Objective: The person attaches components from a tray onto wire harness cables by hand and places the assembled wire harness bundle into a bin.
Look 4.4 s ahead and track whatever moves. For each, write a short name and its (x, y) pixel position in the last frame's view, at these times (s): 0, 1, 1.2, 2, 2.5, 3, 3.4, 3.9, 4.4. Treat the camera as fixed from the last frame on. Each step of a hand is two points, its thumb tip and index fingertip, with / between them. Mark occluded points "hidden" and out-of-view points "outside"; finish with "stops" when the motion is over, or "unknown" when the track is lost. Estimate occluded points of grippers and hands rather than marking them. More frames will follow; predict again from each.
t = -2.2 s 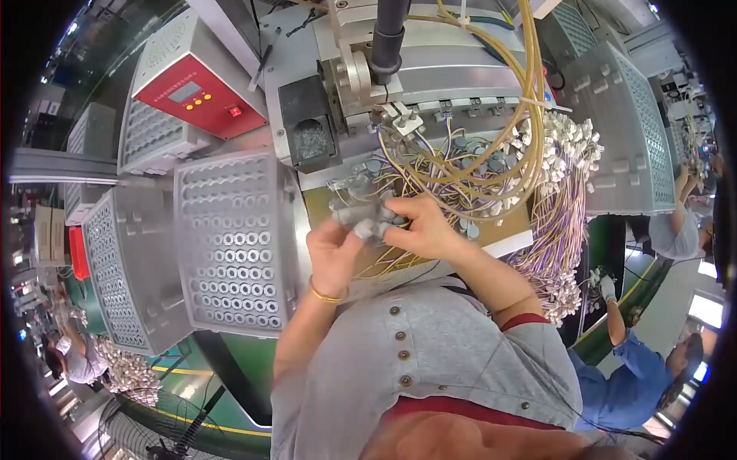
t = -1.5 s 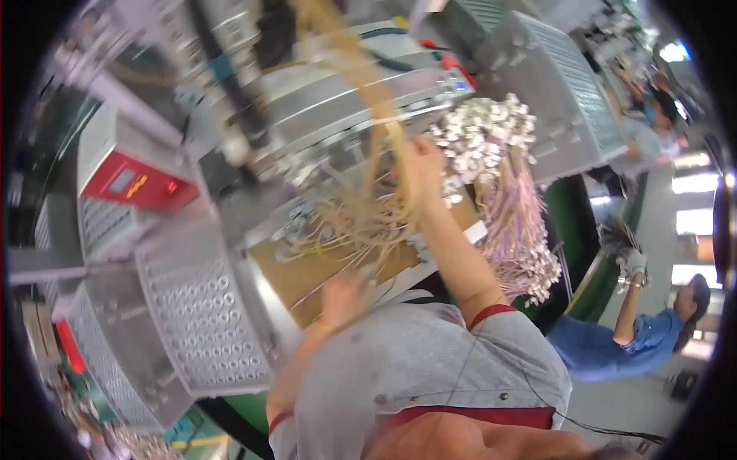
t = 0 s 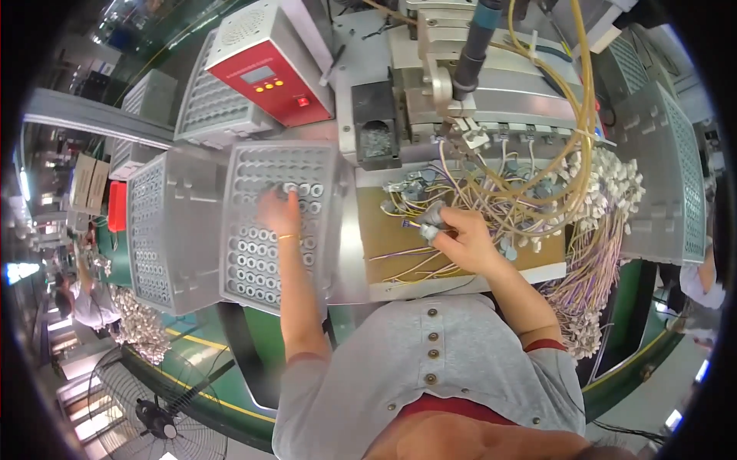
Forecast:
purple and yellow wire harness: (431, 228) (444, 230) (445, 232) (547, 191) hidden hidden hidden hidden hidden
purple and yellow wire harness: hidden hidden hidden (467, 251) (460, 255) (458, 228) (490, 226) (473, 222) (484, 232)
small metal ring component: (276, 190) (423, 222) (425, 223) hidden hidden hidden hidden hidden hidden
small metal ring component: hidden hidden hidden hidden hidden hidden (272, 208) (418, 220) (461, 231)
left hand: (292, 190)/(277, 188) (418, 233)/(421, 213) (413, 223)/(420, 212) (463, 273)/(474, 260) (431, 267)/(439, 254) (423, 239)/(431, 226) (294, 196)/(283, 186) (416, 228)/(415, 202) (459, 242)/(461, 213)
right hand: (431, 233)/(428, 227) (435, 233)/(448, 231) (433, 236)/(442, 234) (553, 160)/(549, 157) (550, 154)/(543, 157) (496, 214)/(495, 207) (499, 234)/(498, 232) (472, 230)/(469, 218) (478, 232)/(488, 232)

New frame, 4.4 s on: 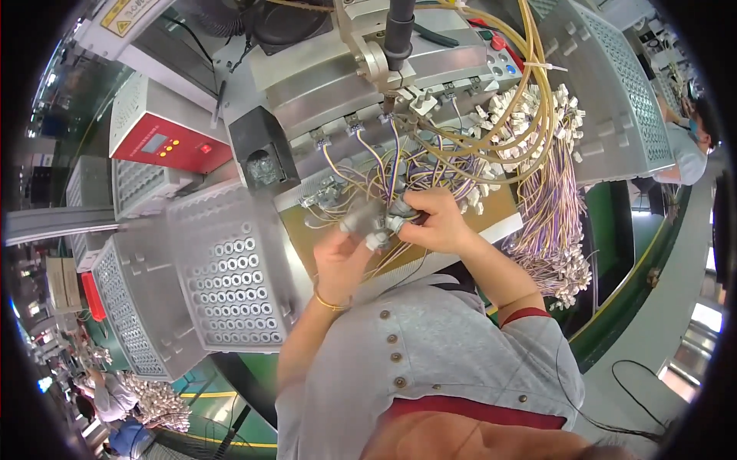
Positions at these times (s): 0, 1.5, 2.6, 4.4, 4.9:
purple and yellow wire harness: (403, 219) (416, 215) (481, 143) hidden hidden
small metal ring component: (378, 227) (395, 209) hidden hidden hidden
small metal ring component: hidden hidden hidden (233, 242) (314, 239)
left hand: (379, 238)/(371, 208) (386, 211)/(391, 198) (317, 242)/(313, 226) (251, 227)/(240, 223) (315, 249)/(305, 221)
right hand: (396, 221)/(408, 217) (412, 215)/(418, 216) (488, 103)/(484, 101) (331, 226)/(330, 221) (330, 234)/(333, 231)

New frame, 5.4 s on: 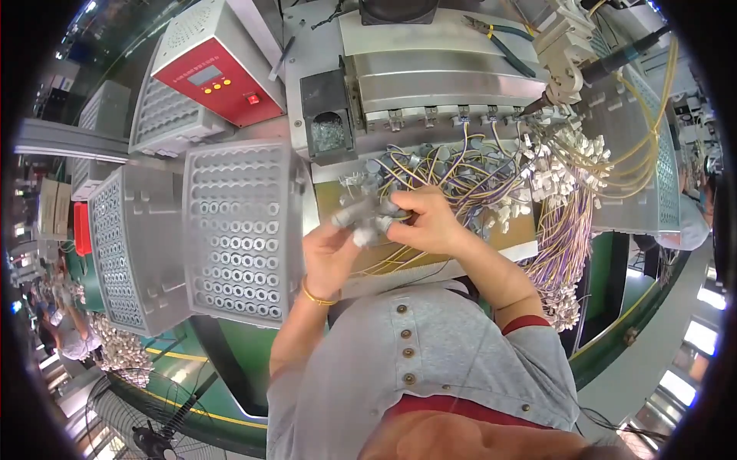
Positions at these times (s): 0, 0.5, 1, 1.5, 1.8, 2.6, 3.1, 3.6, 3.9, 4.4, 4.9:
purple and yellow wire harness: (398, 216) (391, 201) (415, 159) (403, 150) stops
purple and yellow wire harness: hidden hidden (383, 216) (375, 226) (380, 211) (379, 198) (382, 199) (396, 207) (403, 209) (398, 207) (446, 166)
small metal ring component: (375, 217) (373, 203) hidden hidden hidden hidden hidden hidden hidden hidden hidden
small metal ring component: hidden hidden hidden hidden hidden hidden (197, 212) (361, 212) (371, 216) (373, 201) hidden
left hand: (369, 230)/(365, 202) (370, 224)/(372, 194) (351, 240)/(352, 221) (342, 236)/(344, 219) (351, 233)/(342, 208) (287, 209)/(275, 189) (211, 206)/(201, 203) (361, 219)/(356, 192) (366, 228)/(363, 199) (362, 205)/(368, 188) (407, 246)/(411, 235)
right hand: (384, 224)/(395, 221) (388, 198)/(388, 196) (412, 143)/(411, 146) (399, 182)/(398, 170) (376, 217)/(368, 206) (371, 212)/(366, 201) (382, 204)/(379, 195) (386, 209)/(391, 205) (388, 215)/(400, 210) (387, 216)/(394, 212) (444, 141)/(445, 145)

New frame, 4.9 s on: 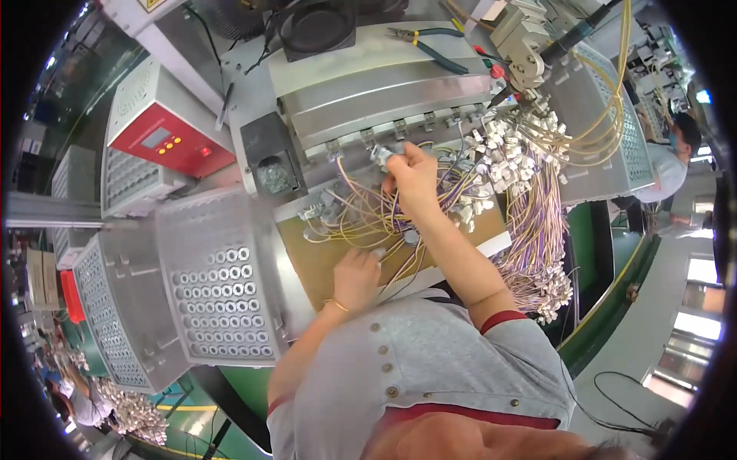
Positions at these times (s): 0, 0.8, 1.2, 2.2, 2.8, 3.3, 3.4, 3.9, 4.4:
purple and yellow wire harness: (394, 184) (380, 170) stops
purple and yellow wire harness: (391, 247) (343, 257) (375, 224) (374, 235) (373, 226) (417, 178) (417, 178) hidden hidden
purple and yellow wire harness: hidden hidden hidden hidden hidden (390, 249) (382, 246) (368, 273) (351, 264)
small metal ring component: hidden hidden (179, 264) (341, 245) (345, 225) hidden hidden hidden hidden
left hand: (378, 265)/(378, 255) (299, 279)/(304, 262) (187, 261)/(178, 266) (338, 258)/(333, 233) (330, 228)/(337, 214) (366, 272)/(370, 258) (354, 272)/(357, 260) (324, 304)/(324, 285) (301, 279)/(296, 265)
right hand: (389, 158)/(391, 162) (344, 266)/(338, 252) (373, 236)/(379, 228) (358, 241)/(370, 236) (364, 228)/(367, 223) (421, 150)/(416, 150) (419, 151)/(413, 150) (434, 151)/(436, 153) (355, 272)/(348, 263)

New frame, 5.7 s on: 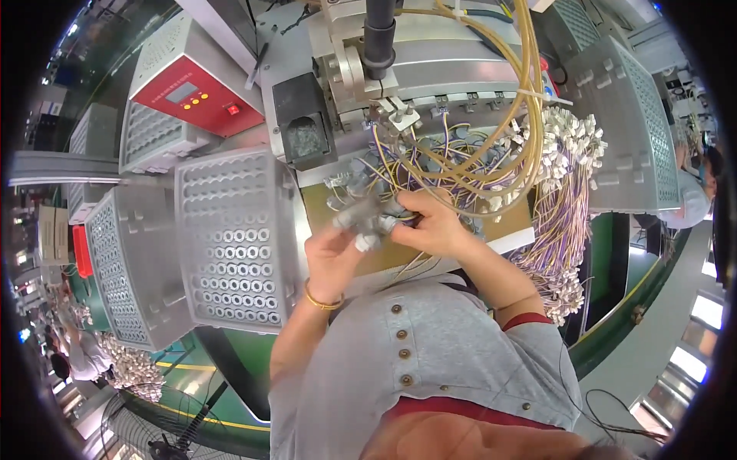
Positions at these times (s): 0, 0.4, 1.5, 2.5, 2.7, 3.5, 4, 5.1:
purple and yellow wire harness: (401, 220) (411, 209) (471, 151) hidden hidden hidden hidden hidden
purple and yellow wire harness: hidden hidden (361, 224) (352, 241) (354, 240) (387, 205) (394, 219) (503, 156)
small metal ring component: (373, 225) (382, 207) hidden hidden hidden hidden hidden hidden
small metal ring component: hidden hidden hidden hidden hidden (246, 215) (358, 225) hidden
left hand: (371, 231)/(367, 204) (373, 210)/(380, 189) (317, 236)/(322, 224) (320, 250)/(322, 227) (310, 252)/(317, 237) (257, 216)/(246, 198) (357, 236)/(348, 205) (447, 244)/(439, 230)
right hand: (392, 222)/(398, 215) (399, 217)/(390, 204) (479, 122)/(471, 121) (348, 247)/(355, 239) (352, 250)/(350, 245) (372, 212)/(378, 214) (376, 222)/(391, 220) (512, 126)/(512, 132)

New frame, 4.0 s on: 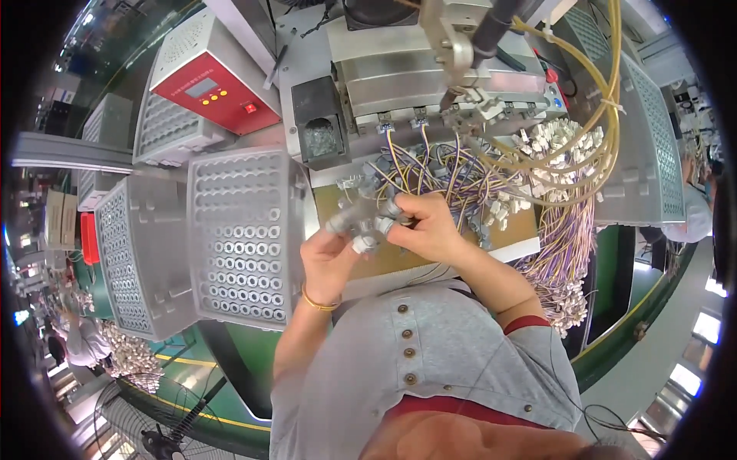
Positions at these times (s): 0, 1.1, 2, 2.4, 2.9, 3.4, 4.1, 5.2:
purple and yellow wire harness: (403, 222) (510, 166) hidden hidden hidden hidden hidden hidden
purple and yellow wire harness: hidden (450, 230) (405, 225) (403, 232) (419, 242) (415, 218) (430, 227) (523, 151)
small metal ring component: hidden hidden hidden hidden (239, 222) (371, 218) (408, 220) hidden
left hand: (367, 237)/(359, 207) (454, 250)/(446, 237) (345, 245)/(346, 233) (348, 249)/(359, 233) (248, 220)/(232, 220) (366, 226)/(362, 202) (397, 225)/(400, 208) (447, 257)/(449, 234)
right hand: (386, 224)/(400, 223) (520, 137)/(519, 143) (514, 126)/(509, 130) (448, 208)/(449, 199) (419, 247)/(424, 241) (404, 219)/(416, 219) (415, 232)/(427, 231) (533, 121)/(526, 126)

